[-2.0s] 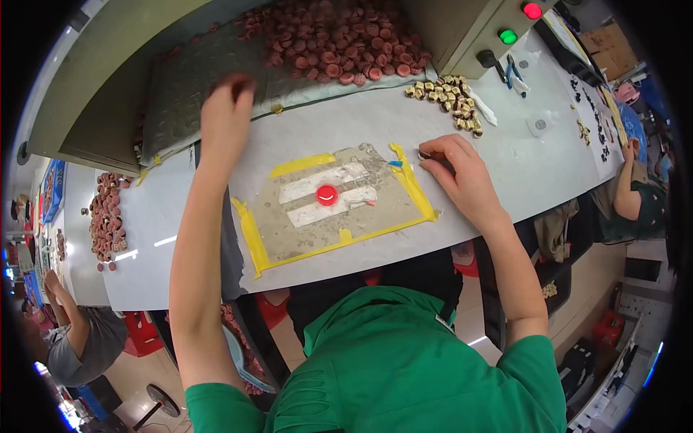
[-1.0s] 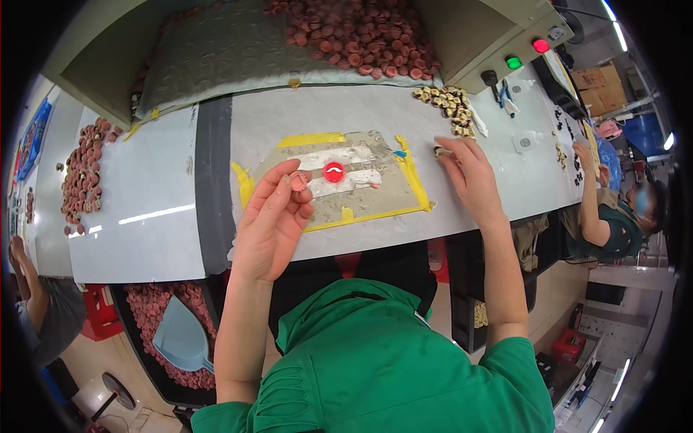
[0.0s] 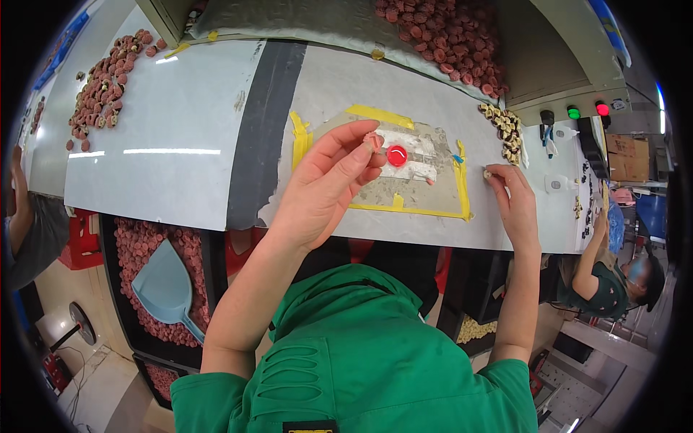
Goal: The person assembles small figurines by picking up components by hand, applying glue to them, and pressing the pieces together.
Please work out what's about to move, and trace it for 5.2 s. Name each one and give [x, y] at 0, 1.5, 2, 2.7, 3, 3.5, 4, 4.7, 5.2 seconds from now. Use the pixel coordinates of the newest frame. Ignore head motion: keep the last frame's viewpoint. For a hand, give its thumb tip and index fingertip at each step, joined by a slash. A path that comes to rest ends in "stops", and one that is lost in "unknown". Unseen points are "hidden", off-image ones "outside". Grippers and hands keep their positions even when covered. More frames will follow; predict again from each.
pink figurine cap: [374, 142] hidden hidden [417, 196] [418, 199] hidden hidden hidden hidden
cream and black figurine piece: [487, 173] [415, 175] [414, 183] [413, 194] [414, 198] hidden hidden hidden hidden
cream and black figurine piece: hidden hidden hidden hidden hidden hidden [515, 148] [482, 157] [482, 166]
left hand: [366, 147]/[374, 124] [399, 171]/[402, 140] [423, 178]/[414, 142] [415, 184]/[419, 158] [416, 187]/[418, 161] [419, 194]/[422, 167] [142, 73]/[140, 61] [401, 35]/[398, 20] [370, 152]/[383, 135]
right hand: [495, 181]/[494, 170] [418, 177]/[429, 153] [414, 202]/[419, 174] [428, 200]/[421, 189] [431, 203]/[423, 190] [435, 208]/[423, 195] [515, 155]/[519, 149] [493, 169]/[491, 159] [490, 172]/[489, 164]

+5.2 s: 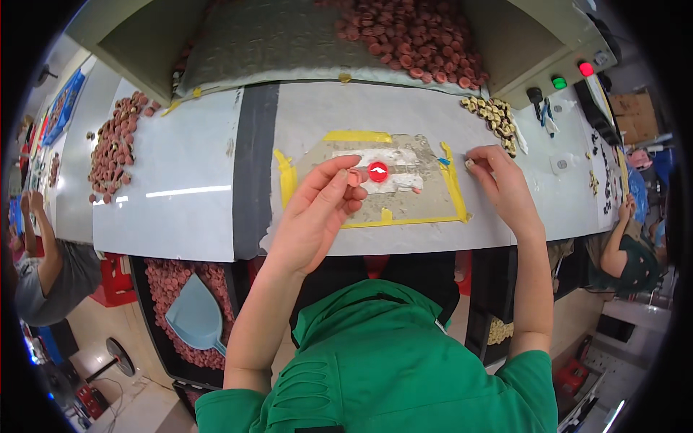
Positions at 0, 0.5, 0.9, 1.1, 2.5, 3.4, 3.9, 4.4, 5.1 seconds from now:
pink figurine cap: [353, 179] [349, 174] [353, 180] [363, 183] [382, 200] hidden hidden hidden hidden
cream and black figurine piece: [470, 163] [379, 168] [384, 167] [380, 178] [376, 198] hidden hidden hidden hidden
pink figurine cap: hidden hidden hidden hidden hidden hidden hidden [333, 74] [345, 177]
cream and black figurine piece: hidden hidden hidden hidden hidden [514, 149] [477, 142] [479, 151] [378, 171]
left hand: [340, 177]/[353, 157] [343, 179]/[352, 159] [341, 182]/[353, 164] [349, 184]/[359, 170] [371, 185]/[382, 165] [161, 131]/[159, 123] [369, 62]/[363, 48] [338, 75]/[340, 66] [343, 184]/[351, 164]
right hand: [478, 168]/[476, 160] [389, 172]/[391, 162] [394, 172]/[394, 163] [389, 184]/[386, 172] [395, 202]/[385, 187] [519, 158]/[522, 150] [483, 154]/[485, 146] [489, 158]/[488, 149] [397, 181]/[392, 168]

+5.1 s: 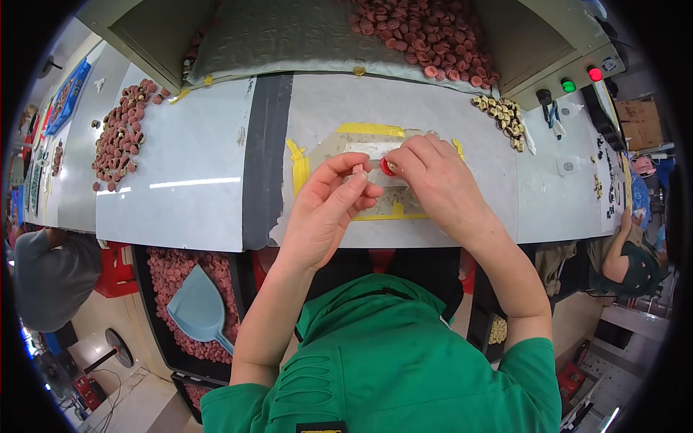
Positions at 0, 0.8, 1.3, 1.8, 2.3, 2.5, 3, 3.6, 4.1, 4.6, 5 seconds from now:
pink figurine cap: [358, 170] [370, 174] [386, 183] [403, 194] [396, 197] hidden hidden hidden hidden hidden hidden
cream and black figurine piece: [391, 166] [378, 170] [392, 190] [395, 195] [392, 196] hidden hidden hidden hidden hidden hidden
pink figurine cap: hidden hidden hidden hidden hidden hidden hidden hidden [333, 84] [361, 160] [369, 164]
cream and black figurine piece: hidden hidden hidden hidden hidden hidden [521, 139] [482, 162] [482, 156] [394, 167] [391, 164]
left hand: [357, 176]/[365, 157] [362, 174]/[372, 160] [377, 182]/[373, 148] [393, 186]/[396, 157] [391, 182]/[398, 162] [395, 185]/[400, 164] [144, 135]/[142, 127] [390, 48]/[387, 32] [338, 85]/[340, 75] [348, 160]/[360, 142] unknown
right hand: [409, 176]/[405, 163] [392, 179]/[388, 164] [386, 202]/[390, 174] [403, 206]/[397, 181] [406, 200]/[397, 187] [413, 204]/[403, 190] [529, 147]/[531, 139] [489, 169]/[485, 160] [491, 160]/[489, 152] [409, 173]/[405, 162] [404, 170]/[402, 159]

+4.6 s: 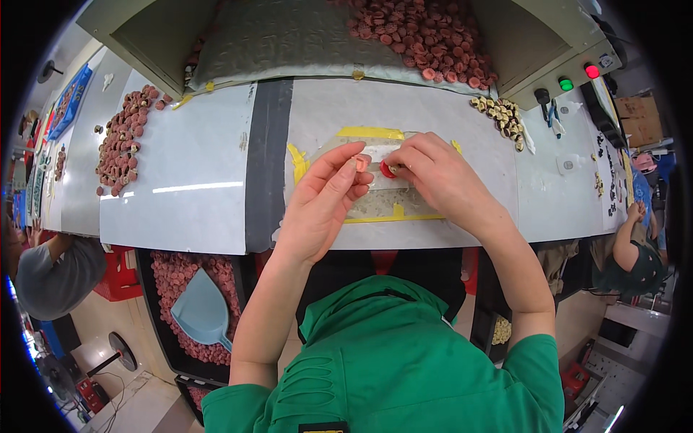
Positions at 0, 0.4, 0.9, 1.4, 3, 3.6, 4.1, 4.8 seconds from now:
pink figurine cap: [361, 163] [368, 167] [377, 171] [377, 178] [377, 183] [382, 185] [174, 162] hidden
cream and black figurine piece: [393, 169] [390, 167] [392, 167] [385, 175] [374, 188] [379, 190] [177, 158] hidden
right hand: [408, 175]/[404, 164] [403, 172]/[401, 161] [404, 174]/[399, 162] [393, 187]/[396, 165] [552, 406]/[557, 397] unknown

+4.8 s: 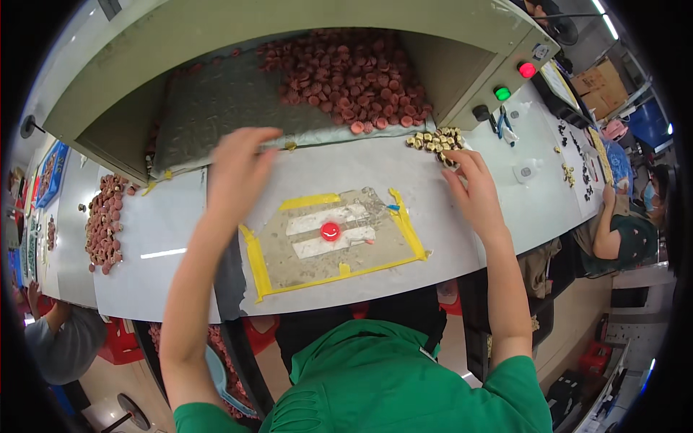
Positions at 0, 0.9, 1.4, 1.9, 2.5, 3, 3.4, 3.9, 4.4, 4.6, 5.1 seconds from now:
pink figurine cap: hidden [302, 236] [300, 237] [301, 241] [317, 242] hidden hidden hidden [343, 262] [340, 265] [341, 271]
cream and black figurine piece: [448, 161] [421, 200] [344, 229] [327, 231] [320, 240] [330, 248] [324, 249] [336, 257] [335, 265] [333, 267] [336, 272]
left hand: [275, 152]/[276, 134] [289, 230]/[304, 215] [288, 238]/[303, 220] [288, 245]/[298, 224] [310, 245]/[317, 230] [317, 254]/[322, 238] [313, 253]/[319, 236] [320, 257]/[308, 216] [323, 259]/[333, 231] [323, 259]/[334, 232] [330, 262]/[342, 243]
right hand: [452, 175]/[453, 161] [432, 206]/[432, 195] [358, 230]/[356, 219] [339, 238]/[336, 227] [331, 244]/[327, 233] [337, 258]/[336, 241] [332, 254]/[331, 245] [332, 271]/[327, 251] [347, 274]/[336, 252] [347, 272]/[337, 256] [350, 272]/[341, 267]

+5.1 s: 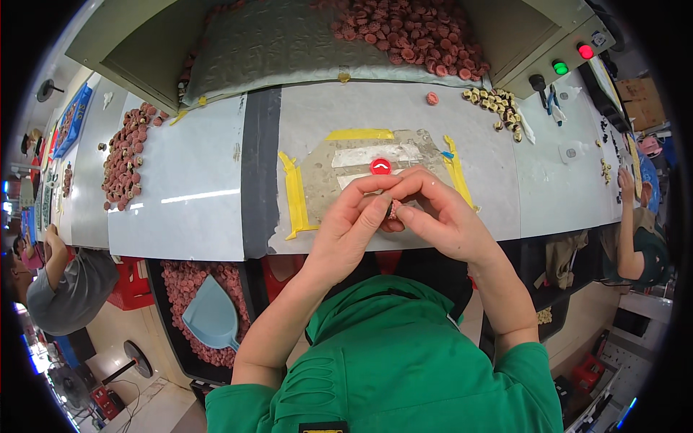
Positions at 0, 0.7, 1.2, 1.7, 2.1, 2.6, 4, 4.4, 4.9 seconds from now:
pink figurine cap: [432, 99] [432, 99] [432, 99] [432, 99] [408, 89] [346, 166] [353, 171] [359, 175] hidden
cream and black figurine piece: hidden hidden hidden [491, 145] [480, 146] [471, 143] [382, 164] [371, 172] [376, 187]
left hand: [384, 196]/[397, 179] [187, 155]/[181, 141] outside [452, 149]/[462, 128] [422, 103]/[422, 95] [346, 171]/[352, 149] [353, 184]/[350, 156] [356, 184]/[359, 165] [363, 189]/[363, 158]
right hand: [405, 210]/[396, 204] [468, 145]/[461, 133] [465, 100]/[466, 86] [488, 153]/[490, 142] [485, 154]/[484, 144] [474, 151]/[478, 141] [397, 169]/[394, 159] [387, 179]/[381, 166] [382, 196]/[378, 174]

